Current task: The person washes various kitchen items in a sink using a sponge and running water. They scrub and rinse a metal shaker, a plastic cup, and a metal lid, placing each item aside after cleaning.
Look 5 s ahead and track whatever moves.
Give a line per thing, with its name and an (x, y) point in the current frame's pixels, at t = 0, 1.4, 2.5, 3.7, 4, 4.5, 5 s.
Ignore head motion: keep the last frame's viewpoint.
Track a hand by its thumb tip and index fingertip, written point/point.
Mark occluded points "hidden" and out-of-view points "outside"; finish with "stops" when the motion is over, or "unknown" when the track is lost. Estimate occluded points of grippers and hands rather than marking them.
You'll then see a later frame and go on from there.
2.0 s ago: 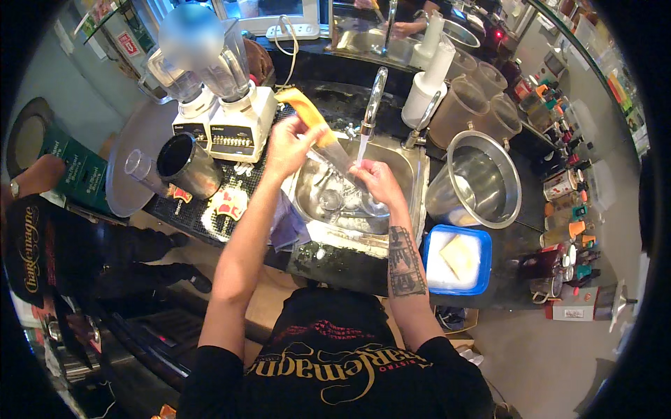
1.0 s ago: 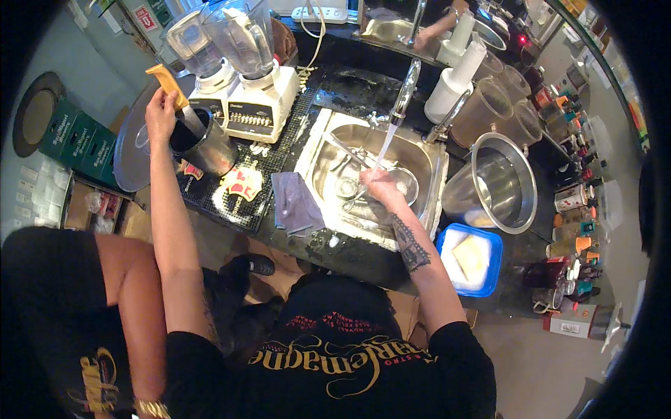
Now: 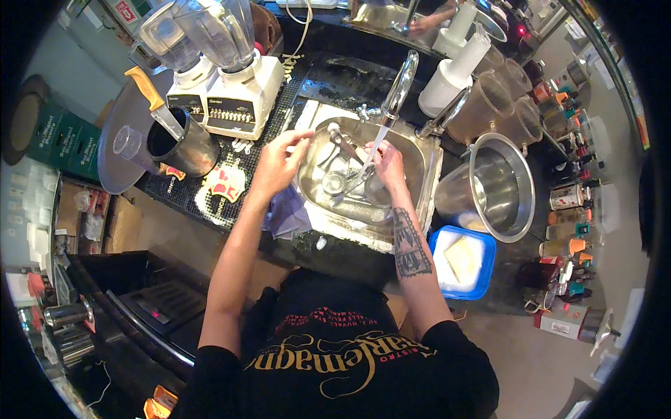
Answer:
long metal bar spoon: (363, 170) (369, 159) (278, 93) (123, 153) stops
small metal spoon: hidden hidden hidden (375, 149) (338, 127) (215, 73) hidden
left hand: (309, 145)/(311, 130) (381, 143)/(382, 147) (260, 92)/(272, 90) (375, 145)/(377, 142) (348, 127)/(353, 130) (188, 95)/(199, 87) (218, 92)/(239, 74)
right hand: (372, 151)/(370, 147) (372, 175)/(368, 172) (362, 201)/(364, 197) (375, 164)/(373, 162) (367, 160)/(359, 160) (352, 178)/(352, 169) (360, 165)/(361, 166)

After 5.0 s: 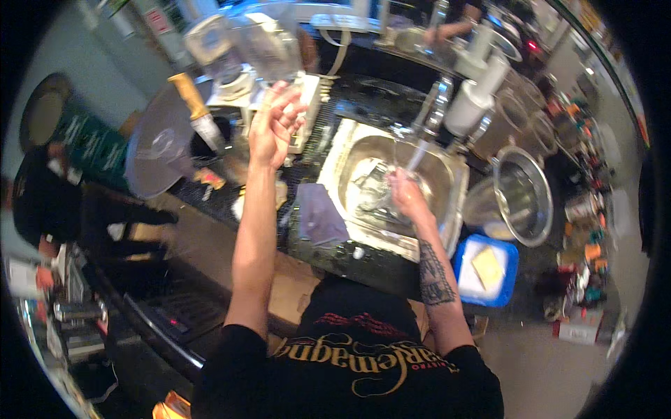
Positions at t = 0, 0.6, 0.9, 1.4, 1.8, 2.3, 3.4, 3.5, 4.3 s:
fine mesh strainer: (404, 197) (404, 195) (401, 186) (386, 190) (400, 181) (381, 173) (142, 90) (156, 94) (196, 84)
gray-handled metal scoop: hidden hidden hidden hidden hidden hidden (390, 196) (387, 193) (398, 175)
left hand: (266, 105)/(285, 90) (407, 152)/(410, 154) (397, 187)/(399, 182) (375, 175)/(376, 177) (376, 192)/(383, 187) (370, 188)/(361, 188) (163, 113)/(159, 108) (173, 113)/(170, 108) (197, 118)/(198, 108)
right hand: (391, 180)/(392, 182) (407, 187)/(403, 194) (402, 174)/(398, 177) (392, 166)/(389, 158) (413, 162)/(392, 160) (407, 157)/(396, 156) (406, 199)/(407, 189) (404, 197)/(405, 187) (401, 179)/(400, 162)

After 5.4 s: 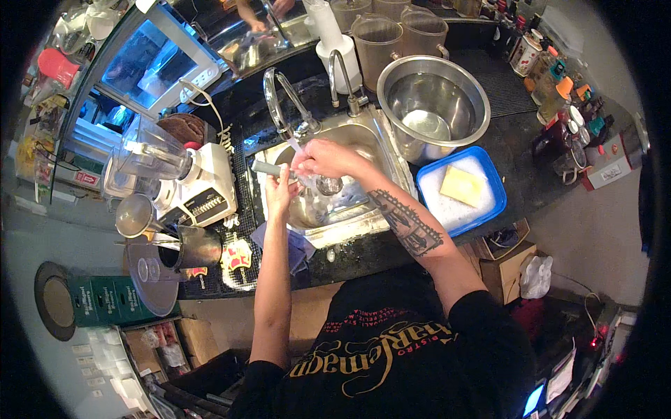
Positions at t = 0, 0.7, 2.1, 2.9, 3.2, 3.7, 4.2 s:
gray-handled metal scoop: (294, 175) (242, 188) (151, 241) stops
metal muddler with black tip: hidden (358, 196) (308, 168) (253, 182) (132, 242) (141, 263) hidden
steel jigger: hidden (296, 185) (296, 185) (296, 185) (296, 185) (293, 206) (292, 184)
left hand: (285, 166)/(285, 167) (238, 183)/(221, 185) (156, 253)/(146, 254) (255, 178)/(229, 165) (140, 232)/(115, 228) (135, 255)/(118, 255) (274, 200)/(258, 185)
right hand: (302, 168)/(297, 169) (365, 203)/(364, 194) (312, 160)/(304, 147) (317, 168)/(308, 164) (324, 197)/(308, 192) (315, 202)/(305, 197) (317, 186)/(305, 168)

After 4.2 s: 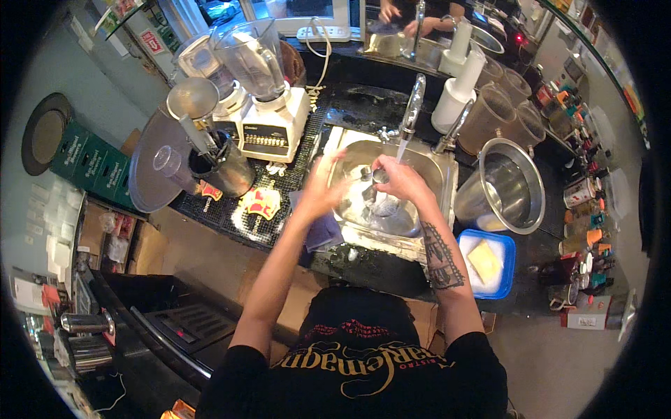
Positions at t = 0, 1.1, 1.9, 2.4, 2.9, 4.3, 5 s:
steel jigger: (381, 176) (385, 193) (373, 176) (375, 191) (343, 166) (186, 152) (186, 158)
left hand: (342, 176)/(337, 154) (367, 173)/(376, 174) (374, 185)/(374, 175) (364, 178)/(370, 177) (353, 173)/(347, 160) (190, 151)/(176, 138) (194, 162)/(189, 158)
right hand: (376, 188)/(377, 167) (378, 177)/(374, 177) (377, 172)/(375, 172) (376, 178)/(371, 178) (379, 192)/(380, 188) (388, 203)/(386, 201) (386, 205)/(384, 204)

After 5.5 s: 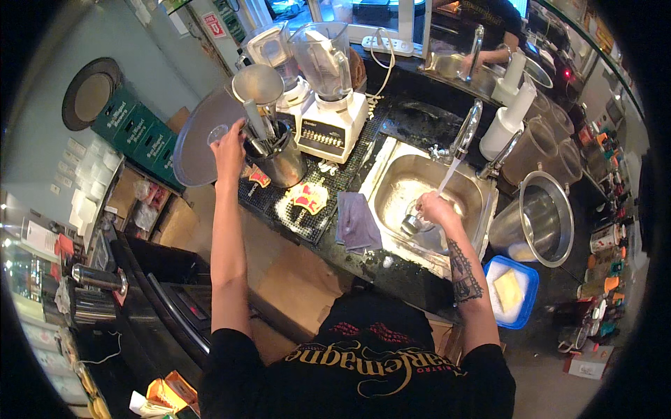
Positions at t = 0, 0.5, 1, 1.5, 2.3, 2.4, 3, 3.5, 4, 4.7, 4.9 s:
metal shaker lid: (414, 222) (426, 207) (424, 203) (406, 195) (274, 126) (261, 132) (258, 144) stops
left hand: (242, 139)/(242, 124) (431, 217)/(423, 189) (424, 186)/(429, 186) (415, 194)/(407, 190) (277, 172)/(281, 167) (260, 174)/(263, 171) (266, 188)/(270, 186) (270, 208)/(274, 206) (343, 220)/(346, 216) (303, 232)/(304, 227) (284, 237)/(286, 233)
right hand: (425, 211)/(422, 210) (435, 194)/(435, 192) (432, 182)/(428, 180) (430, 209)/(429, 205) (290, 133)/(286, 114) (272, 138)/(266, 122) (269, 160)/(275, 143) (430, 206)/(434, 210) (438, 161)/(441, 163) (356, 98)/(369, 84) (353, 53)/(352, 63)

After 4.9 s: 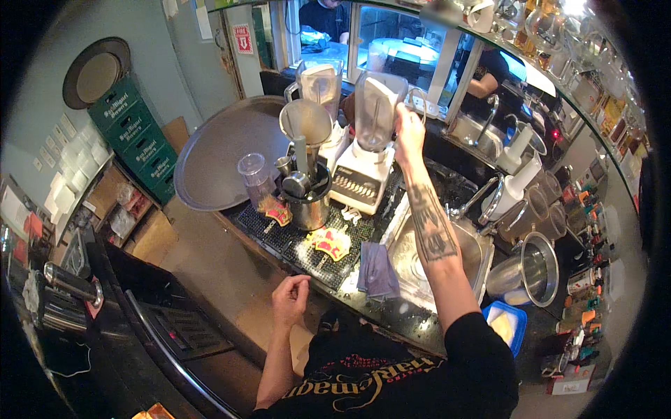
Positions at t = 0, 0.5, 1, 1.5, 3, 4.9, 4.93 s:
clear blender jar: (377, 111) (382, 121) (374, 113) (419, 137) (442, 270) (428, 270) (429, 269)
left hand: (309, 284)/(310, 280) (379, 232)/(383, 216) (363, 217)/(367, 188) (365, 205)/(363, 185) (445, 248)/(436, 250) (435, 246)/(436, 249) (432, 242)/(433, 246)
right hand: (402, 114)/(397, 123) (408, 124)/(406, 138) (392, 109)/(393, 128) (449, 145)/(446, 162) (488, 337)/(495, 322) (427, 286)/(422, 279) (432, 286)/(426, 278)

